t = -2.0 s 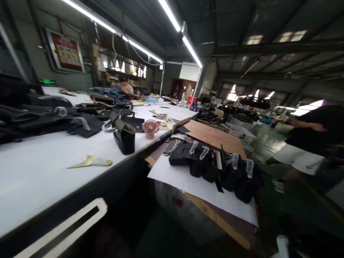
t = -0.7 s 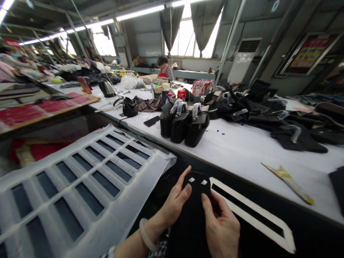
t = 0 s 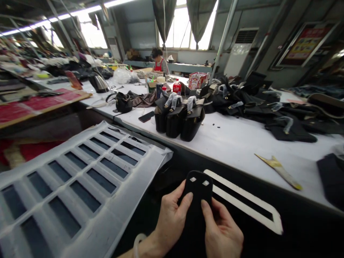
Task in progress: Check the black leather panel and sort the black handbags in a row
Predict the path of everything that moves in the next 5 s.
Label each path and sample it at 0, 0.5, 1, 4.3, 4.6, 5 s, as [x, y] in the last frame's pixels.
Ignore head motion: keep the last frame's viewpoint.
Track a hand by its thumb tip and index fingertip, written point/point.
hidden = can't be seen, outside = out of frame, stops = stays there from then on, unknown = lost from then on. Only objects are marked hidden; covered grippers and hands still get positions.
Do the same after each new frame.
black leather handbag with studded base panel: [196, 211] [205, 209] [207, 211] [168, 201] [186, 214] [183, 208]
left hand: [192, 193]/[194, 178] [200, 187]/[204, 191] [198, 187]/[197, 205] [142, 168]/[147, 157] [158, 240]/[168, 199] [185, 209]/[187, 187]
right hand: [204, 199]/[207, 197] [220, 189]/[219, 196] [222, 192]/[221, 200] [201, 220]/[199, 211] [216, 188]/[221, 177] [194, 207]/[193, 199]

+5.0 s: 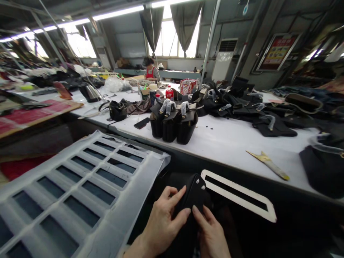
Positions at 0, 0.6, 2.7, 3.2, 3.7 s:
black leather handbag with studded base panel: [185, 208] [199, 208] [211, 196] [209, 195] [198, 202]
left hand: [187, 208]/[187, 187] [192, 193]/[190, 196] unknown
right hand: [195, 205]/[194, 199] [206, 198]/[204, 196] [203, 196]/[201, 204] [200, 193]/[222, 190] [201, 197]/[203, 197]

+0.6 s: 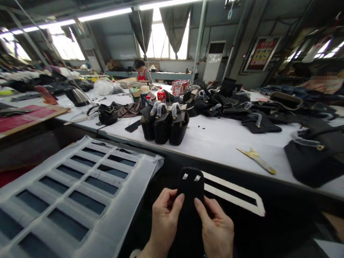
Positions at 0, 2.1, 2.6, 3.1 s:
black leather handbag with studded base panel: [190, 209] [201, 197] [199, 195] [188, 204]
right hand: [195, 198]/[195, 196] [192, 197]/[191, 205] [191, 194]/[212, 189] [192, 198]/[193, 198]

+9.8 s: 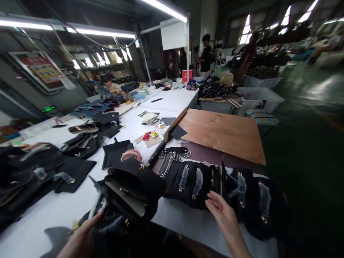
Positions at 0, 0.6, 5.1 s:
bunch of black handbags: hidden [113, 209] [152, 194]
row of black handbags with gold clasps: [220, 192] [205, 182] [192, 145]
right hand: [208, 198]/[211, 192] [189, 177]/[198, 176] [180, 144]/[179, 141]

